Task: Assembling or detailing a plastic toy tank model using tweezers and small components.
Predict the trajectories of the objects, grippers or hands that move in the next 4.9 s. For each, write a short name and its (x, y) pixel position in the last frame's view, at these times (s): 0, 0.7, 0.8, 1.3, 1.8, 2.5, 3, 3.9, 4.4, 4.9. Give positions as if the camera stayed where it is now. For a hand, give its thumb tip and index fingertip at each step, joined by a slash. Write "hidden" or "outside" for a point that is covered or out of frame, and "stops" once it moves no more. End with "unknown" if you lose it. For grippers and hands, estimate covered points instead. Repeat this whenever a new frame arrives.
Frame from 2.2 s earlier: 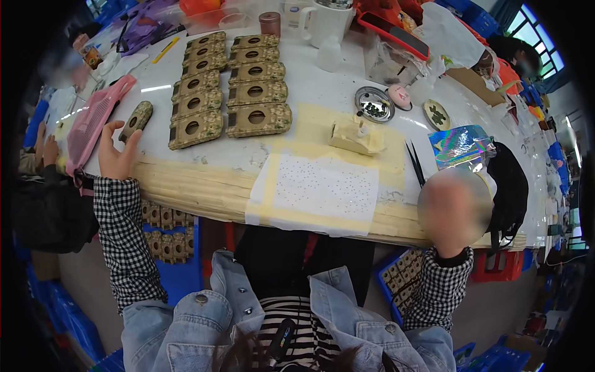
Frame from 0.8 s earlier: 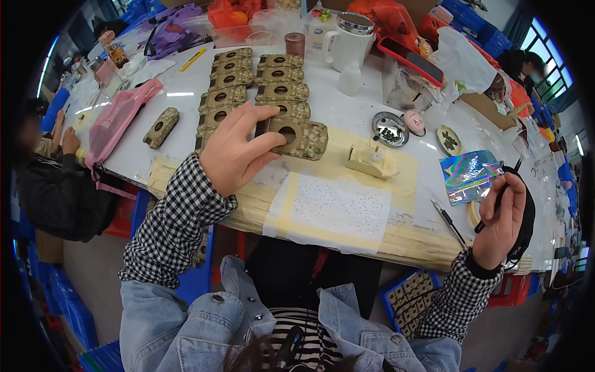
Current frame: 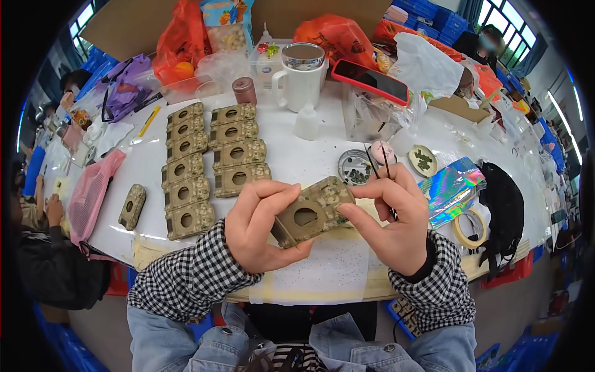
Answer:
camouflage toy tank hull: (313, 211) (315, 212) (315, 212) (319, 226) (314, 227) (291, 196) (286, 198) (276, 193) (272, 183) (275, 187)
black tweezers: (383, 181) (384, 183) (385, 183) (399, 187) (373, 252) (346, 222) (348, 228) (383, 220) (403, 215) (370, 220)
left hand: (304, 233)/(299, 184) (305, 233)/(302, 187) (304, 234)/(302, 185) (302, 264)/(317, 202) (301, 272)/(310, 180) (311, 245)/(292, 184) (306, 239)/(289, 199) (293, 232)/(275, 198) (291, 220)/(270, 187) (293, 222)/(270, 188)
right hand: (345, 210)/(357, 192) (348, 207)/(359, 197) (348, 207)/(359, 196) (364, 248)/(362, 194) (350, 256)/(342, 236) (324, 231)/(320, 219) (325, 234)/(319, 221) (459, 156)/(417, 133) (371, 194)/(384, 195) (349, 212)/(355, 203)

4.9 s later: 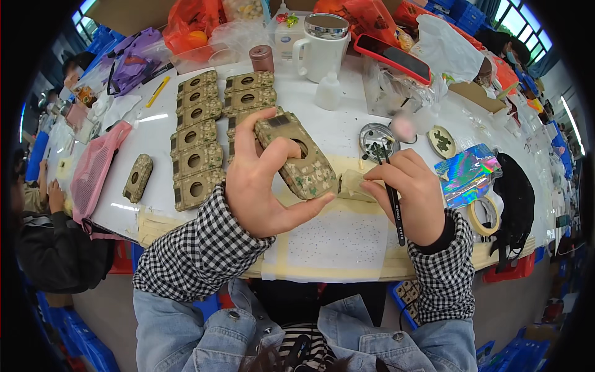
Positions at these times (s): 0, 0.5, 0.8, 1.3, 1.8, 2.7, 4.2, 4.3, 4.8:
black tweezers: (392, 195) (405, 206) (395, 208) (393, 211) (392, 211) (409, 209) (408, 209) (408, 209) hidden
thin glue applicator needle: (366, 179) hidden hidden hidden hidden hidden (364, 198) (363, 198) hidden
left hand: (313, 193)/(292, 156) (321, 202)/(300, 160) (322, 203)/(299, 163) (324, 205)/(300, 164) (324, 205)/(300, 165) (321, 204)/(299, 162) (320, 209)/(294, 167) stops
right hand: (371, 186)/(378, 177) (367, 194)/(369, 183) (357, 191)/(358, 186) (356, 193)/(357, 187) (355, 194)/(356, 188) (380, 193)/(376, 187) (382, 187)/(377, 184) (382, 186)/(375, 185) unknown

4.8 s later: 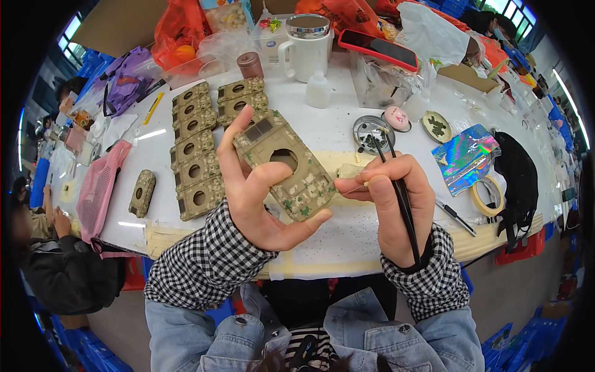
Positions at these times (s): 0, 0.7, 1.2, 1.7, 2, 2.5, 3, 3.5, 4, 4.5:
black tweezers: hidden hidden (425, 189) (442, 202) (405, 198) (401, 195) (399, 194) (399, 195) (400, 195) (419, 191)
thin glue applicator needle: hidden hidden (382, 173) (401, 176) (362, 189) (357, 188) (355, 188) (355, 188) (356, 188) (379, 176)

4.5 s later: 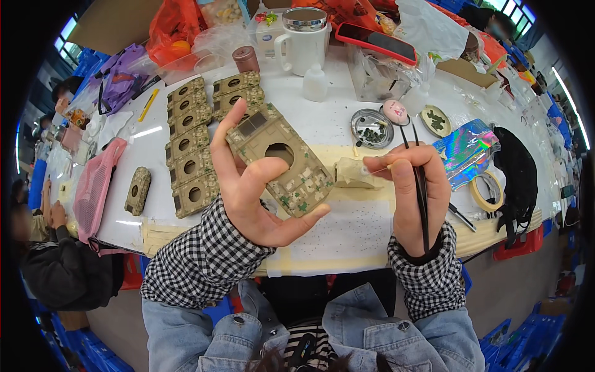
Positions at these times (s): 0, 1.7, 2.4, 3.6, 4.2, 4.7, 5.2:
black tweezers: (419, 186) (400, 191) (394, 184) (400, 191) stops
thin glue applicator needle: (378, 170) (354, 183) hidden (355, 184) stops
right hand: (392, 162)/(388, 159) (373, 171)/(365, 171) (374, 163)/(381, 158) (373, 173)/(368, 171) unknown

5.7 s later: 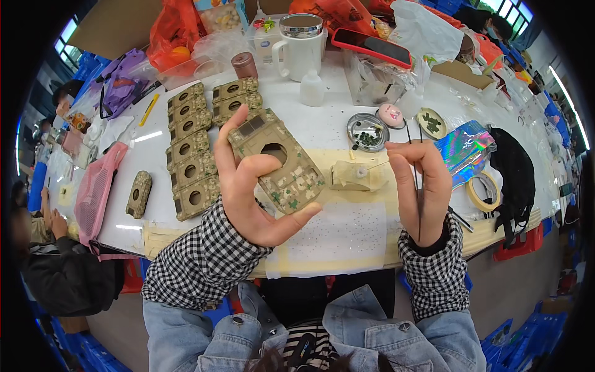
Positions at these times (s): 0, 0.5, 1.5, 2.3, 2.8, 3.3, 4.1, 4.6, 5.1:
camouflage toy tank hull: (275, 160) (282, 160) (284, 170) (288, 168) stops
black tweezers: (417, 184) (399, 188) (383, 218) (382, 216) (383, 219) (382, 216) stops
left hand: (309, 200)/(281, 160) (295, 210)/(280, 156) (321, 218)/(289, 170) (320, 215)/(295, 171) (323, 215)/(301, 173) (320, 215)/(298, 169) stops
right hand: (391, 158)/(396, 155) (373, 170)/(385, 163) (333, 213)/(355, 212) stops

